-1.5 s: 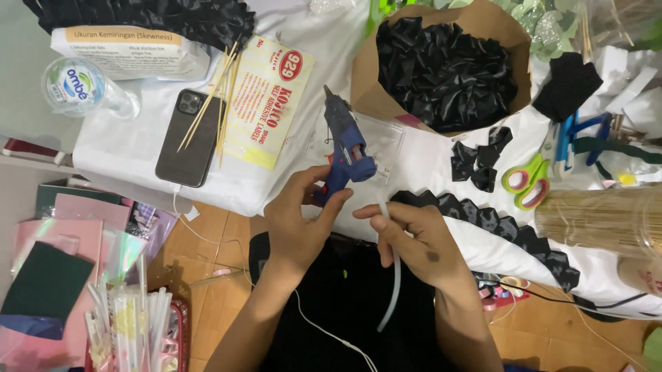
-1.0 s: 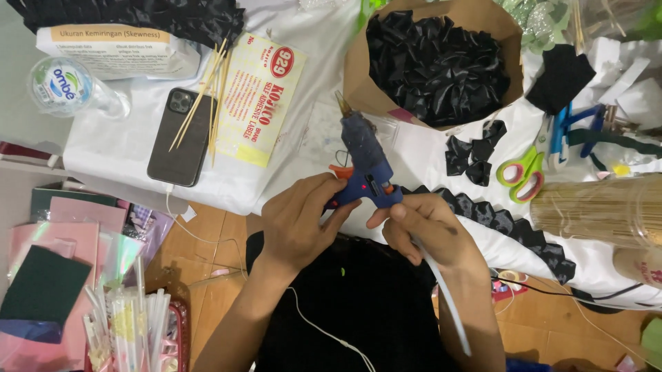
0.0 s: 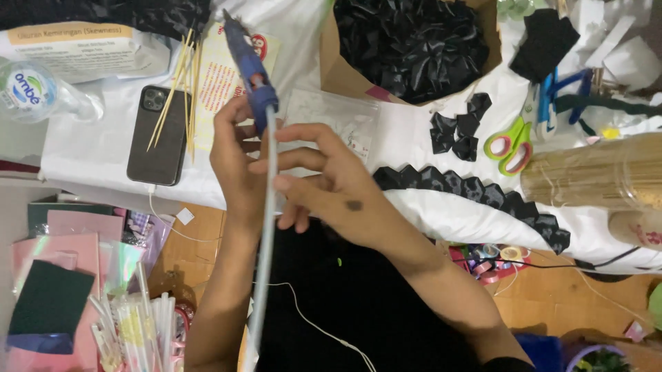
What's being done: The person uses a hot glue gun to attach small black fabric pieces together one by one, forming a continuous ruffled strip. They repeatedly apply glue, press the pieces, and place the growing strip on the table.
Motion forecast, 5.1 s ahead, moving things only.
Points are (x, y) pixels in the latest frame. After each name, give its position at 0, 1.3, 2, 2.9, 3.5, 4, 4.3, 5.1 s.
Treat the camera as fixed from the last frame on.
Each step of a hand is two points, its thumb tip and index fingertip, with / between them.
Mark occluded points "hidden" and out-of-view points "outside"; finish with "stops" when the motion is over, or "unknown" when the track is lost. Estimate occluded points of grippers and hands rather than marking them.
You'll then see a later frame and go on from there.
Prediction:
blue hot glue gun: (251, 70) (304, 181) (359, 208) (235, 197) (369, 274) (365, 262) (359, 259) (315, 173)
long translucent glue stick: (266, 243) (159, 235) (231, 313) (180, 273) (276, 330) (276, 323) (265, 321) (307, 288)
black ruffled fabric strip: (481, 191) (481, 191) (481, 191) (501, 218) (424, 256) (419, 258) (415, 258) (469, 260)
left hand: (271, 126)/(250, 103) (314, 196)/(317, 205) (351, 229)/(354, 216) (252, 217)/(276, 212) (392, 287)/(371, 262) (389, 273)/(365, 253) (383, 271)/(351, 257) (324, 208)/(300, 185)
right hand: (277, 179)/(276, 141) (377, 208)/(381, 200) (307, 266)/(294, 258) (413, 206)/(419, 203) (429, 233)/(438, 222) (425, 227)/(432, 221) (423, 224)/(433, 218) (485, 241)/(485, 235)

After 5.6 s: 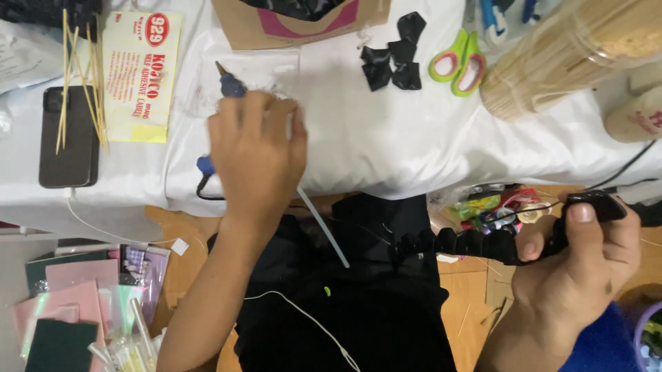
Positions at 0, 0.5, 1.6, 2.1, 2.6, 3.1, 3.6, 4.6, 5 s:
blue hot glue gun: (230, 91) (241, 121) (241, 121) (241, 121) (241, 121) (241, 121) (241, 121) (250, 149) (248, 148)
long translucent glue stick: (316, 215) (305, 236) (305, 236) (305, 236) (305, 236) (305, 236) (305, 236) (328, 271) (334, 283)
black ruffled fabric strip: (496, 244) (476, 261) (389, 270) (384, 270) (391, 264) (395, 264) (401, 253) (346, 258) (347, 259)
small black fabric petal: (376, 75) (375, 103) (370, 206) (365, 197) (389, 198) (399, 195) (432, 192) (349, 223) (353, 226)
left hand: (295, 108)/(291, 107) (369, 80)/(355, 119) (384, 222)/(372, 210) (380, 230)/(372, 206) (388, 229)/(389, 255) (390, 232)/(393, 239) (259, 178)/(260, 163) (235, 207)/(222, 170) (251, 205)/(224, 169)
right hand: (579, 208)/(583, 215) (475, 228)/(477, 218) (388, 235)/(388, 220) (387, 229)/(386, 222) (389, 205)/(386, 208) (402, 205)/(399, 213) (438, 201)/(431, 198) (319, 256)/(329, 215) (323, 260)/(338, 215)

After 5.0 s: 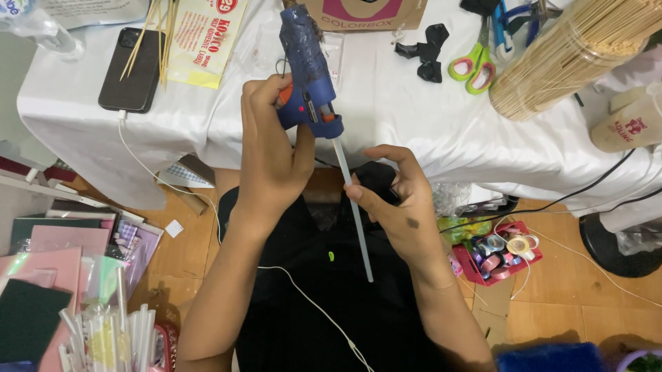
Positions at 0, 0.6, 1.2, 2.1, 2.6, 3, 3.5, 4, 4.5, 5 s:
blue hot glue gun: (308, 72) (270, 106) (356, 193) (342, 191) (295, 85) (292, 80) stops
long translucent glue stick: (355, 210) (128, 242) (230, 302) (215, 298) (311, 197) (333, 164) stops
black ruffled fabric strip: (372, 184) (382, 188) (394, 192) (390, 192) (472, 221) (475, 236) (471, 227) (409, 215) (409, 215) (419, 205)
small black fabric petal: (374, 173) (410, 146) (415, 153) (414, 151) (525, 165) (551, 181) (487, 179) (414, 178) (415, 178) hidden
small black fabric petal: (429, 71) (429, 71) (429, 71) (429, 71) (429, 71) (429, 71) (421, 90) (386, 163) (393, 160) (441, 164)
left hand: (296, 128)/(291, 78) (275, 129)/(292, 121) (366, 204)/(341, 188) (356, 196)/(327, 189) (279, 117)/(272, 95) (352, 91)/(361, 80) (422, 94)/(426, 97) (387, 174)/(404, 161) (393, 173)/(411, 155) (430, 176)/(440, 152)
right hand: (349, 186)/(366, 154) (396, 155)/(397, 139) (398, 156)/(400, 148) (398, 155)/(396, 149) (512, 170)/(507, 163) (537, 185)/(532, 195) (477, 182)/(471, 178) (401, 185)/(392, 178) (401, 185)/(396, 188) (434, 168)/(430, 170)

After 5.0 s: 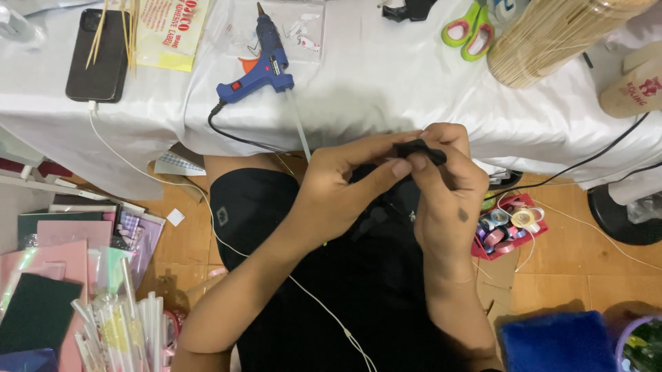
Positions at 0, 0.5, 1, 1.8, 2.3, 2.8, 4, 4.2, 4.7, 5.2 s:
blue hot glue gun: (266, 61) (266, 61) (266, 61) (266, 61) (266, 61) (264, 56) (147, 84) (161, 86) (245, 108) (209, 112)
long translucent glue stick: (306, 150) (306, 150) (306, 150) (306, 150) (306, 150) (299, 173) (120, 231) (70, 247) (106, 246) (140, 288)
black ruffled fabric strip: (398, 196) (395, 192) (391, 190) (389, 195) (456, 215) (445, 225) (378, 187) (356, 163) (345, 194) (364, 175)
small black fabric petal: (419, 152) (406, 147) (408, 139) (406, 145) (586, 155) (519, 148) (389, 112) (378, 82) (330, 152) (367, 104)
clear plastic tray: (280, 31) (280, 31) (280, 31) (280, 31) (280, 31) (290, 48) (345, 127) (330, 43) stops
left hand: (407, 165)/(419, 138) (382, 155)/(386, 165) (386, 159)/(398, 171) (387, 171)/(394, 188) (242, 112)/(226, 62) (254, 91)/(230, 45) (171, 81)/(164, 79) (194, 95)/(201, 88) (286, 142)/(281, 132) (256, 133)/(241, 106)
right hand: (414, 155)/(410, 157) (411, 155)/(407, 113) (396, 135)/(401, 157) (402, 144)/(404, 165) (576, 158)/(558, 157) (513, 151)/(499, 157) (384, 114)/(380, 115) (374, 83)/(370, 86) (324, 151)/(314, 146) (362, 102)/(356, 92)

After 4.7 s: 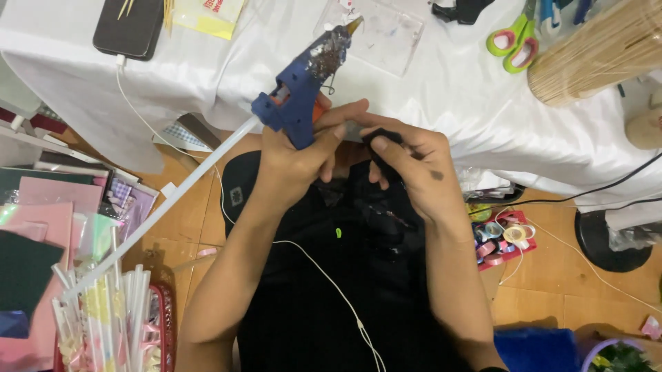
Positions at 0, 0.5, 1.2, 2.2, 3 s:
blue hot glue gun: (303, 83) (271, 80) (371, 179) (365, 163) (392, 34)
long translucent glue stick: (165, 207) (211, 256) (252, 294) (249, 284) (427, 155)
black ruffled fabric strip: (388, 186) (404, 169) (408, 183) (412, 181) (525, 274)
small black fabric petal: (383, 141) (423, 97) (422, 126) (438, 122) (661, 214)
left hand: (339, 124)/(334, 113) (310, 110)/(300, 80) (374, 193)/(358, 175) (369, 174)/(351, 164) (384, 51)/(402, 34)
right hand: (375, 140)/(362, 132) (418, 94)/(408, 84) (412, 130)/(406, 121) (428, 121)/(425, 114) (655, 217)/(645, 210)

